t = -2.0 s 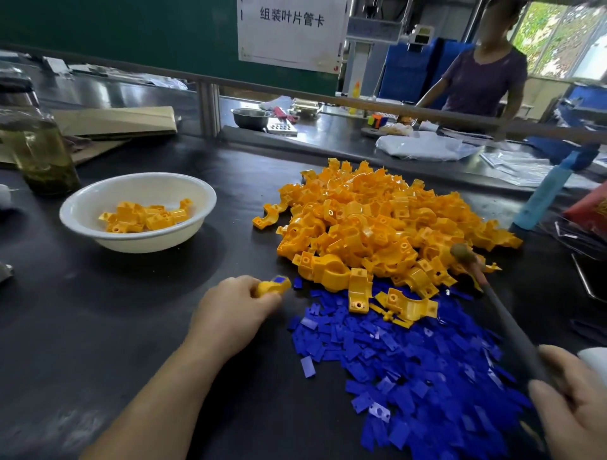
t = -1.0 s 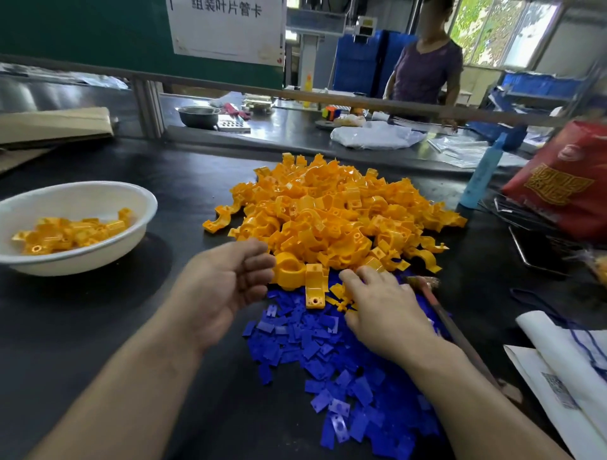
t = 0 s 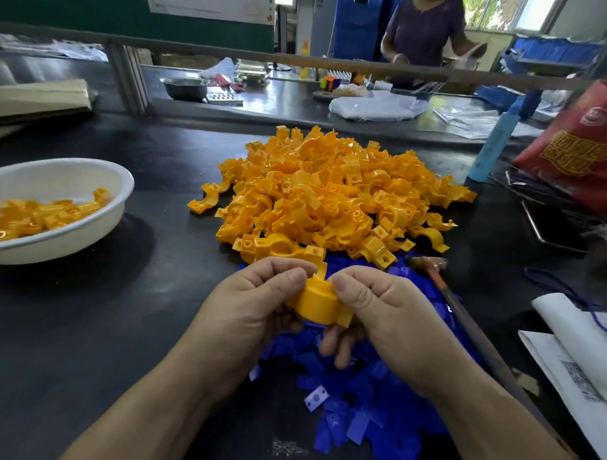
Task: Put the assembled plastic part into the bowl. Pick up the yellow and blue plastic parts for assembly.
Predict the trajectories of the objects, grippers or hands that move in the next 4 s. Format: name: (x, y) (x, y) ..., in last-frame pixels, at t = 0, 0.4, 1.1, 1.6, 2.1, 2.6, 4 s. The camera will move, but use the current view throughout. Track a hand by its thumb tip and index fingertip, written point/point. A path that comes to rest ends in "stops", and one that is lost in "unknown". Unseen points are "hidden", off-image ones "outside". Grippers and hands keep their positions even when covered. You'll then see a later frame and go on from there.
yellow plastic pipe clamp: (320, 302) (260, 253) (286, 286) (299, 306) (307, 319) (280, 296) (300, 314)
left hand: (302, 276)/(315, 273) (254, 258)/(255, 245) (285, 280)/(290, 261) (304, 295)/(304, 277) (314, 307)/(312, 289) (288, 283)/(283, 268) (309, 301)/(304, 282)
right hand: (334, 275)/(316, 296) (353, 319)/(366, 307) (344, 288)/(343, 291) (346, 280)/(342, 299) (351, 284)/(336, 266) (302, 357)/(318, 311) (340, 279)/(323, 270)

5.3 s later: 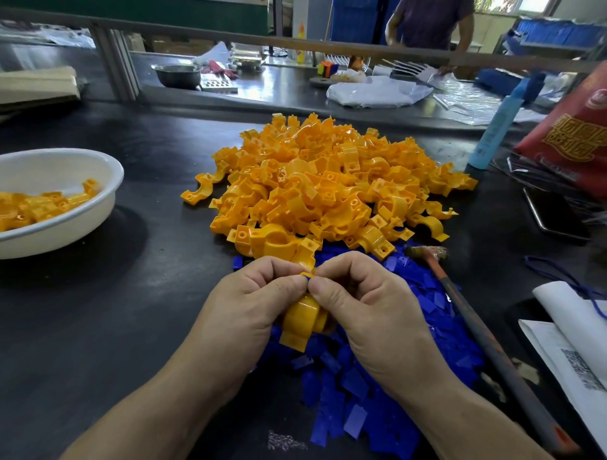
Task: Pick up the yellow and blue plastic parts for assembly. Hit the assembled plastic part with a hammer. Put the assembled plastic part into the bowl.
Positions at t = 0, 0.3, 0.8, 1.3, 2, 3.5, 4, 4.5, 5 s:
small hammer: (486, 337) (483, 332) (481, 327) (310, 356) (262, 348) (469, 330) stops
yellow plastic pipe clamp: (302, 317) (229, 282) (182, 303) (197, 309) (194, 310) outside hidden hidden hidden
small blue plastic insert: hidden (239, 252) (194, 296) (214, 299) (213, 300) hidden hidden hidden hidden
yellow branched plastic sprue: (326, 285) (326, 285) (326, 285) (326, 285) (326, 285) (326, 285) (457, 291) (603, 298) outside
left hand: (300, 281)/(310, 279) (229, 247)/(237, 250) (208, 297)/(177, 276) (223, 312)/(202, 280) (222, 309)/(203, 282) (130, 192)/(152, 205) (235, 272)/(241, 260) (243, 279)/(247, 266) (250, 287)/(250, 267)
right hand: (313, 281)/(308, 282) (394, 250)/(392, 230) (478, 334)/(475, 311) (331, 368)/(308, 327) (265, 347)/(255, 293) (340, 290)/(345, 256) (374, 254)/(365, 262) (595, 312)/outside (336, 275)/(333, 248)

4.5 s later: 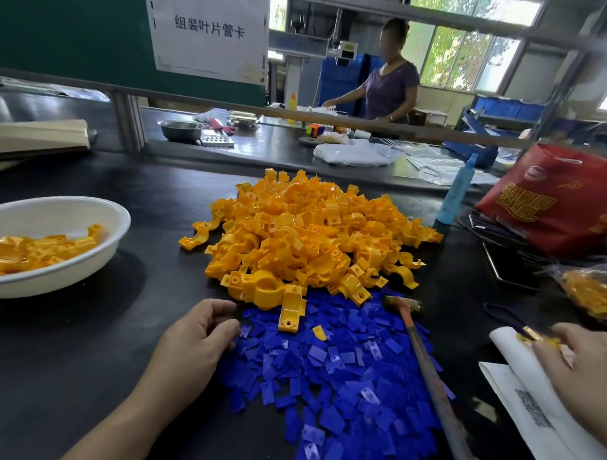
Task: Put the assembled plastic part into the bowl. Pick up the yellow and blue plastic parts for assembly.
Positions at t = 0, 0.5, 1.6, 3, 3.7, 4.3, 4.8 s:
yellow plastic pipe clamp: (291, 308) (291, 308) (291, 308) (266, 301) (267, 337) (275, 341) (280, 354)
yellow branched plastic sprue: (541, 340) (576, 383) hidden hidden hidden hidden hidden
left hand: (235, 320)/(240, 308) (241, 328)/(242, 309) (249, 327)/(256, 306) (269, 312)/(266, 317) (272, 320)/(275, 309) (282, 329)/(279, 315) (288, 338)/(290, 324)
right hand: (536, 353)/(552, 357) (318, 317)/(316, 293) (537, 364)/(544, 358) (302, 368)/(312, 320) (301, 317)/(301, 325) (295, 328)/(295, 309) (291, 326)/(277, 317)

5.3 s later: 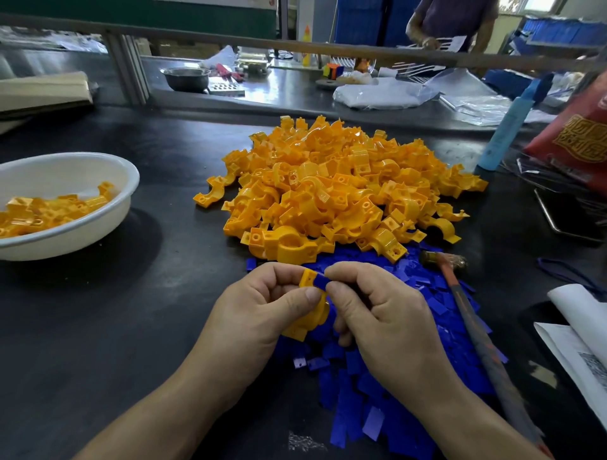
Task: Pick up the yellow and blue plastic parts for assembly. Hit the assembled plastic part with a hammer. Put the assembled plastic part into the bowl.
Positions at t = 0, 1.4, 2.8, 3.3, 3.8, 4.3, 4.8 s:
small hammer: (487, 346) (487, 346) (317, 322) (291, 301) (373, 301) (459, 320) (481, 348)
yellow plastic pipe clamp: (307, 311) (304, 325) (229, 292) (230, 291) (230, 291) (63, 159) hidden
small blue plastic insert: (322, 282) (313, 293) (238, 287) (236, 286) (236, 286) hidden hidden
left hand: (315, 292)/(317, 274) (310, 289)/(315, 292) (241, 297)/(222, 282) (240, 297)/(220, 281) (239, 298)/(218, 280) (28, 143)/(98, 165) (166, 210)/(180, 220)
right hand: (329, 285)/(317, 275) (319, 294)/(308, 283) (316, 332)/(289, 305) (287, 307)/(279, 279) (361, 332)/(339, 291) (493, 340)/(493, 314) outside

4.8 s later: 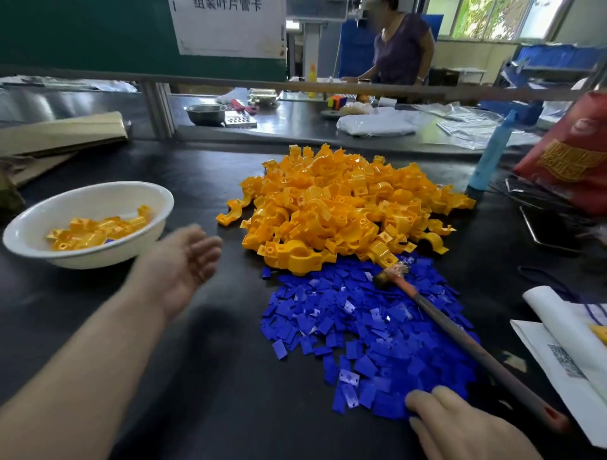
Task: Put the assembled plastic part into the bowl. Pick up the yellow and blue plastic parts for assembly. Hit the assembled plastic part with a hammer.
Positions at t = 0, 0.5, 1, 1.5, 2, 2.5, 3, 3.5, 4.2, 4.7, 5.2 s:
small hammer: (465, 341) (465, 341) (465, 341) (465, 341) (465, 341) (465, 341) (465, 341) (465, 341) (465, 341) (440, 320) (336, 299)
yellow plastic pipe clamp: hidden hidden hidden (266, 268) (285, 274) (307, 290) (318, 293) (322, 308) (266, 294) (245, 293) (251, 290)
small blue plastic insert: hidden hidden hidden hidden hidden (329, 272) (325, 275) (324, 282) (275, 274) (258, 290) (261, 285)
left hand: (200, 226)/(211, 233) (314, 269)/(312, 243) (284, 239)/(280, 248) (264, 261)/(271, 251) (292, 288)/(294, 266) (314, 287)/(308, 268) (323, 295)/(317, 258) (325, 280)/(328, 267) (271, 259)/(278, 265) (254, 303)/(233, 279) (253, 297)/(237, 288)
right hand: (393, 422)/(399, 426) (326, 357)/(329, 325) (346, 319)/(344, 320) (315, 337)/(322, 318) (339, 281)/(326, 272) (332, 272)/(331, 264) (329, 275)/(324, 271) (331, 279)/(322, 266) (356, 266)/(355, 239) (435, 325)/(438, 300) (356, 312)/(345, 284)

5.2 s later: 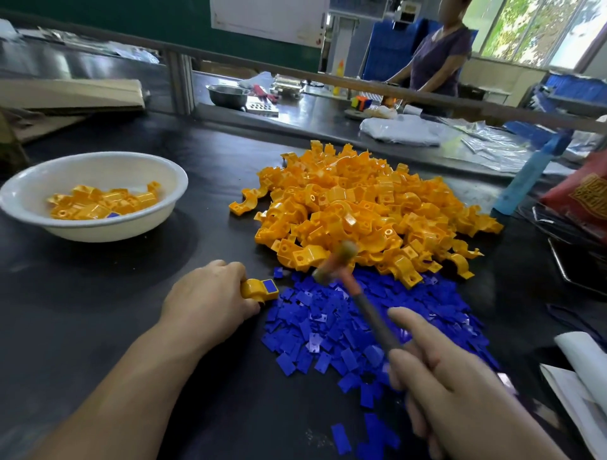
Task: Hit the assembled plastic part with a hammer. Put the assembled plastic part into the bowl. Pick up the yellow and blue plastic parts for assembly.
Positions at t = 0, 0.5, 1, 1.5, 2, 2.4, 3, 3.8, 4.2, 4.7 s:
small hammer: (381, 330) (317, 314) (331, 299) (457, 354) (499, 370) stops
yellow plastic pipe clamp: (258, 289) (261, 290) (262, 289) (207, 211) (114, 206) stops
yellow plastic pipe clamp: (307, 256) (307, 256) (307, 256) (307, 256) (307, 256) (319, 270) (317, 275) (325, 271) (333, 298) (354, 280)
small blue plastic insert: (269, 285) (271, 286) (273, 286) (208, 248) (135, 204) stops
left hand: (262, 299)/(246, 286) (264, 298)/(246, 281) (262, 295)/(245, 280) (208, 192)/(214, 225) (264, 211)/(259, 206) (318, 274)/(319, 248) (309, 271)/(314, 260) (311, 285)/(312, 257) (319, 279)/(320, 274) (343, 312)/(337, 304)
right hand: (388, 341)/(382, 307) (331, 317)/(322, 287) (351, 318)/(337, 283) (438, 353)/(455, 294) (364, 387)/(379, 318) (356, 337)/(349, 314) (365, 301)/(361, 302) (374, 295)/(364, 277) (370, 294)/(363, 282) (385, 281)/(378, 271)

